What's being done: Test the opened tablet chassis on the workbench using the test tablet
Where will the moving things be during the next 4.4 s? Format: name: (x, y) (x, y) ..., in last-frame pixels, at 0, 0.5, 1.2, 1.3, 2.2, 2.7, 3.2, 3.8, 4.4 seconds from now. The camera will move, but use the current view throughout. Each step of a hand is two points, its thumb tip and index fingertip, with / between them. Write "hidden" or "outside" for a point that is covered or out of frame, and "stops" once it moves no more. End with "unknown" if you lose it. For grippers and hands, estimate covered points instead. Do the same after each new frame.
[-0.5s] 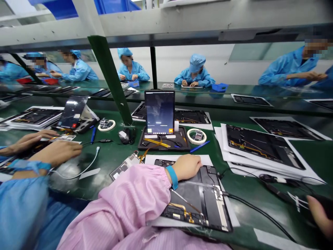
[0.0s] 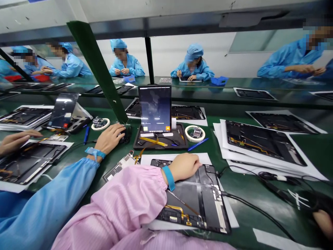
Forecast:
black cable with straight plug: (226, 194) (226, 194) (227, 187) (235, 192) hidden hidden hidden hidden (287, 216)
black cable with angled plug: (220, 174) (220, 174) (220, 174) (220, 174) (223, 191) (222, 192) (231, 197) (223, 167) (225, 195)
left hand: (201, 165)/(197, 165) (201, 164)/(197, 167) (202, 166)/(195, 169) (202, 166)/(195, 170) (203, 166)/(197, 168) (203, 165)/(196, 167) (202, 165)/(196, 168) (143, 130)/(141, 128) (193, 168)/(187, 164)

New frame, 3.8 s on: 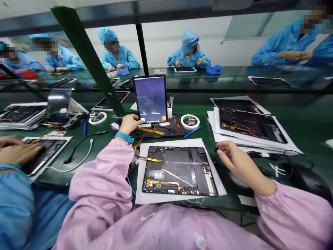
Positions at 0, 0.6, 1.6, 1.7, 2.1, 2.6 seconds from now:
black cable with angled plug: (216, 149) (217, 171) (215, 168) (220, 166) (218, 169) (215, 166)
left hand: (142, 120)/(139, 119) (190, 152)/(184, 149) (189, 148)/(184, 148) stops
right hand: (221, 152)/(218, 144) (219, 165)/(216, 165) (214, 162)/(217, 165) (216, 160)/(218, 163) (215, 161)/(218, 164) (213, 167)/(213, 162)

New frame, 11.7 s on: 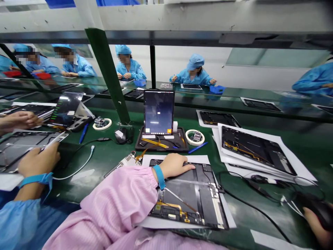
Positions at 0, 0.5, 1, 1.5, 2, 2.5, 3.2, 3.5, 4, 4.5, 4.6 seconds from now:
blue pen: (198, 147) (198, 147) (198, 147) (198, 147) (197, 148) (239, 188) (240, 188) (237, 192) (220, 162) (197, 150) (200, 151)
orange flex ribbon cable: (140, 156) (140, 156) (140, 156) (140, 156) (140, 156) (140, 156) (165, 183) (165, 183) (164, 181) stops
left hand: (197, 167)/(184, 168) (197, 168)/(184, 168) (196, 168)/(184, 168) (195, 169)/(183, 170) (145, 128)/(144, 123) (150, 131)/(145, 127) (168, 185)/(163, 178) (169, 184)/(163, 179) (165, 182)/(162, 181) (162, 179)/(162, 181) (162, 179)/(163, 181)

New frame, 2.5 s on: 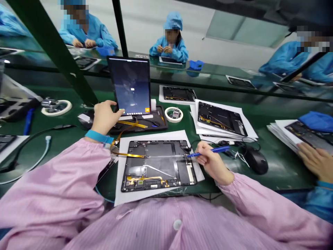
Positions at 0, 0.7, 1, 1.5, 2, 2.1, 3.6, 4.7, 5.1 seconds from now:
opened tablet chassis on white sheet: (158, 165) (158, 165) (158, 165) (158, 165) (158, 165) (158, 165) (188, 92) (175, 92) (167, 92)
opened tablet chassis on white sheet: (221, 119) (221, 119) (221, 119) (221, 119) (221, 119) (221, 119) (221, 119) (197, 79) (171, 157)
blue pen: (209, 151) (210, 151) (207, 154) (196, 133) (176, 125) (179, 125) stops
orange flex ribbon cable: (133, 156) (147, 157) (147, 158) (145, 157) (142, 156) (142, 156) (141, 123) (144, 129) (136, 125)
left hand: (124, 110)/(118, 106) (149, 160)/(144, 155) (150, 159)/(143, 156) (145, 158)/(143, 158) (142, 156)/(143, 158) (142, 156)/(143, 158) (136, 116)/(138, 120) (144, 123)/(142, 126) (135, 118)/(133, 119)
right hand: (198, 148)/(200, 151) (192, 147)/(195, 151) (190, 148)/(191, 151) (189, 131)/(189, 130) (181, 114)/(177, 110) (179, 118)/(175, 112) (183, 86)/(186, 86) (255, 79)/(256, 61) (208, 165)/(204, 152)

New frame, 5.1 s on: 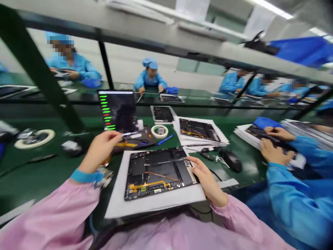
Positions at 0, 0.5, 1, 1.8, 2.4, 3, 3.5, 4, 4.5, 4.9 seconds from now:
orange flex ribbon cable: (124, 145) (136, 167) (138, 168) (139, 169) (140, 170) (132, 165) (133, 166) (106, 163) stops
left hand: (123, 138)/(121, 140) (137, 165)/(137, 167) (137, 168)/(138, 171) unknown
right hand: (190, 170)/(186, 159) (143, 170)/(143, 169) (141, 168)/(142, 168) (142, 174)/(142, 169) (143, 173)/(144, 170) (145, 165)/(144, 167) (145, 166)/(144, 167) (181, 153)/(180, 153) (188, 162)/(187, 165) (188, 167)/(186, 169)

